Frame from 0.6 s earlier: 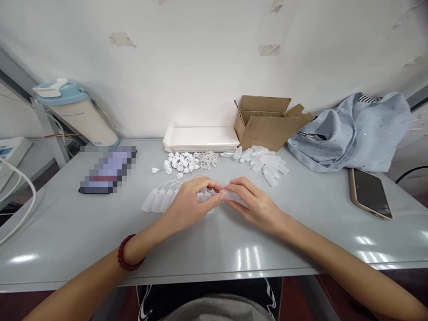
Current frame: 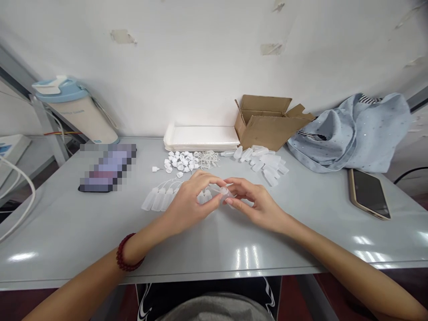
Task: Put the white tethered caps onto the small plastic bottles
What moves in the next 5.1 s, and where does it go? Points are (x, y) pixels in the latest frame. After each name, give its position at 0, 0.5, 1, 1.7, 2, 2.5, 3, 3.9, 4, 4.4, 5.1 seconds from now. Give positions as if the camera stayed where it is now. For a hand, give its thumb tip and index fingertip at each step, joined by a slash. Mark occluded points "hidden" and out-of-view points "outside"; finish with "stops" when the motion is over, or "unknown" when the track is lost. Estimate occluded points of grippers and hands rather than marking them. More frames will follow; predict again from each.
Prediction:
small translucent plastic bottle: (227, 193) (228, 195) (223, 199) (222, 202) (225, 203) (224, 202) (218, 203) stops
small translucent plastic bottle: hidden hidden hidden hidden hidden hidden hidden (263, 176) (257, 177) (231, 191) (232, 196)
white tethered cap: hidden hidden hidden hidden hidden hidden hidden (203, 165) (203, 168) (222, 189) (222, 192)
left hand: (221, 194)/(226, 188) (219, 190)/(223, 179) (225, 205)/(225, 192) (219, 211)/(224, 195) (216, 210)/(222, 197) (219, 211)/(224, 195) (198, 174)/(205, 171) (202, 163)/(206, 168) (204, 167)/(206, 172) (223, 189)/(220, 192) (229, 195)/(227, 195)
right hand: (229, 200)/(222, 184) (227, 196)/(225, 186) (219, 194)/(222, 191) (226, 204)/(221, 199) (224, 212)/(218, 199) (225, 210)/(219, 198) (245, 180)/(239, 178) (265, 181)/(266, 180) (259, 181)/(259, 180) (237, 196)/(232, 189) (233, 202)/(229, 194)

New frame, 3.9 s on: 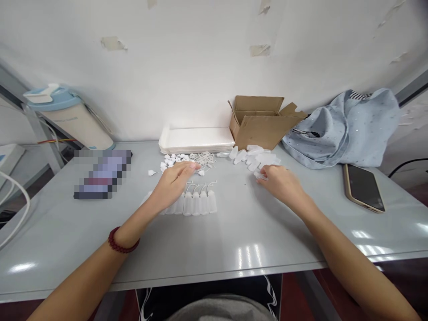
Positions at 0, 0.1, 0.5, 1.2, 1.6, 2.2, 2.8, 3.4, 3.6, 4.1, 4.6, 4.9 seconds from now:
small translucent plastic bottle: (259, 175) (253, 176) (226, 192) (227, 196) (228, 199) (231, 198) (229, 202) (222, 202) stops
white tethered cap: (197, 167) (198, 170) (217, 190) (217, 193) (220, 195) (225, 183) (226, 187) (221, 189) (220, 187) stops
left hand: (196, 165)/(202, 170) (198, 169)/(201, 173) (218, 190)/(215, 193) (223, 196)/(222, 196) (224, 194)/(220, 199) (220, 192)/(224, 189) (228, 209)/(232, 192) (223, 207)/(226, 193) (221, 206)/(224, 192) stops
right hand: (261, 180)/(262, 179) (255, 181)/(255, 180) (232, 196)/(227, 189) (229, 202)/(224, 195) (227, 206)/(224, 197) (232, 194)/(221, 192) (229, 192)/(219, 197) (225, 203)/(222, 198) stops

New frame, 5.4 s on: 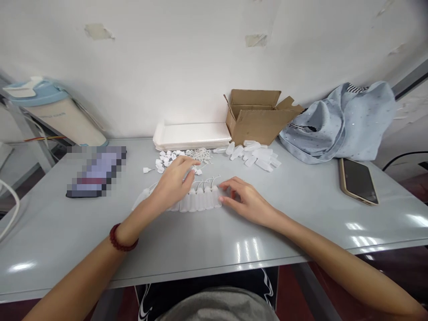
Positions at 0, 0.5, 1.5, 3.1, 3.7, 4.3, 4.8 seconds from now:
small translucent plastic bottle: hidden hidden hidden hidden (231, 152) (230, 151) (220, 179)
white tethered cap: hidden hidden hidden hidden (193, 165) (191, 165) (198, 171)
left hand: (195, 171)/(202, 166) (194, 168)/(196, 168) (186, 175)/(202, 172) (183, 168)/(195, 168) (179, 174)/(195, 174) (186, 165)/(191, 169) (198, 172)/(200, 171)
right hand: (222, 199)/(219, 191) (223, 194)/(220, 189) (246, 164)/(235, 158) (253, 168)/(245, 164) (252, 162)/(234, 158) (241, 159)/(232, 158) (223, 182)/(216, 174)

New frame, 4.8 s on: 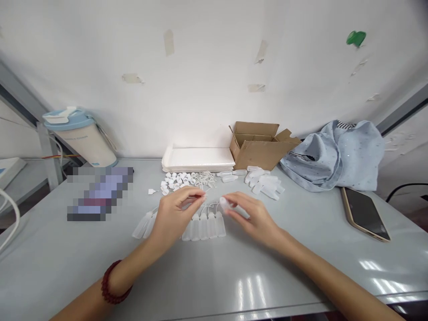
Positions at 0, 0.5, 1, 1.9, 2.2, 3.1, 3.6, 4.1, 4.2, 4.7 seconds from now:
small translucent plastic bottle: (225, 205) (224, 215) (225, 211) (229, 222) stops
white tethered cap: (205, 197) (217, 207) (219, 201) (226, 204) (227, 206) stops
left hand: (204, 198)/(206, 196) (213, 213)/(222, 214) (210, 219)/(227, 211) (227, 233)/(229, 209) (228, 231)/(232, 211) (227, 233)/(230, 218) (229, 234)/(230, 214) (206, 201)/(206, 196) (207, 203)/(207, 196) (213, 203)/(209, 199)
right hand: (229, 209)/(222, 200) (227, 224)/(219, 205) (228, 218)/(221, 204) (226, 215)/(224, 212) (226, 215)/(224, 217) (232, 219)/(232, 226) (234, 217)/(232, 225) (258, 190)/(249, 188) (263, 190)/(251, 188) (269, 190)/(254, 189)

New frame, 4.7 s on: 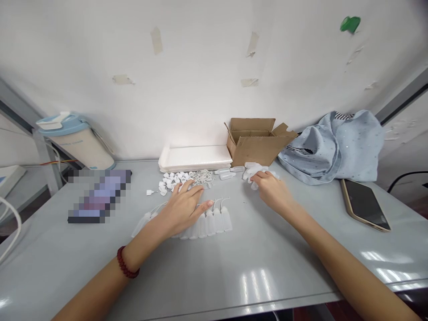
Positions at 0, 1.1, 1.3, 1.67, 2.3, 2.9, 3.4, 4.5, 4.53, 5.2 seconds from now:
small translucent plastic bottle: (254, 185) (232, 189) (229, 193) (226, 201) (224, 212) (221, 214) (224, 213) (224, 213) (225, 213) (236, 218)
white tethered cap: (203, 187) (214, 194) (213, 197) (213, 202) (213, 210) (214, 210) (210, 205) (223, 195) (223, 195) (232, 203)
left hand: (210, 201)/(207, 197) (193, 183)/(212, 199) (192, 183)/(212, 200) (211, 201)/(213, 204) (215, 206)/(212, 209) (216, 208)/(211, 215) (219, 210)/(217, 211) (227, 223)/(228, 201) (227, 223)/(228, 202) (240, 230)/(236, 207)
right hand: (267, 185)/(252, 185) (238, 194)/(240, 187) (235, 197)/(237, 191) (231, 206)/(233, 198) (226, 219)/(223, 213) (228, 219)/(217, 215) (226, 220)/(215, 206) (228, 204)/(223, 207) (228, 204)/(223, 208) (235, 208)/(241, 220)

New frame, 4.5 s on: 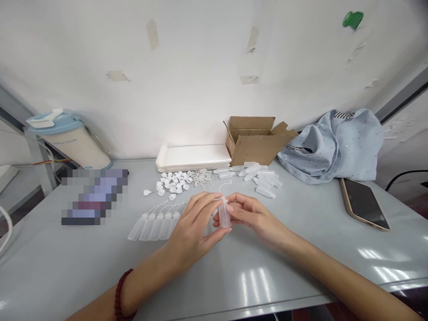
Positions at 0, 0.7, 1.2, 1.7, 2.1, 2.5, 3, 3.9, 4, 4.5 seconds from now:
small translucent plastic bottle: (224, 215) (237, 219) (237, 218) (236, 218) stops
small translucent plastic bottle: hidden hidden hidden hidden hidden hidden (262, 189) (232, 195) (230, 197) (226, 201)
white tethered cap: (223, 196) (232, 203) (233, 203) (232, 202) (232, 203) (230, 206) (230, 206) (230, 206) (230, 206) hidden
white tethered cap: hidden hidden hidden hidden hidden hidden (199, 184) (205, 197) (205, 198) (208, 203)
left hand: (226, 224)/(228, 202) (240, 231)/(236, 208) (235, 229)/(235, 211) (234, 229)/(235, 212) (233, 229)/(235, 213) (214, 194)/(216, 190) (197, 187)/(201, 188) (207, 193)/(209, 189) (208, 194)/(210, 190) (216, 195)/(219, 202)
right hand: (227, 205)/(222, 209) (235, 209)/(241, 221) (241, 208)/(243, 220) (243, 209)/(241, 219) (242, 209)/(241, 219) (253, 195)/(247, 198) (268, 194)/(263, 189) (239, 201)/(240, 197) (237, 204)/(238, 201) (233, 209)/(235, 211)

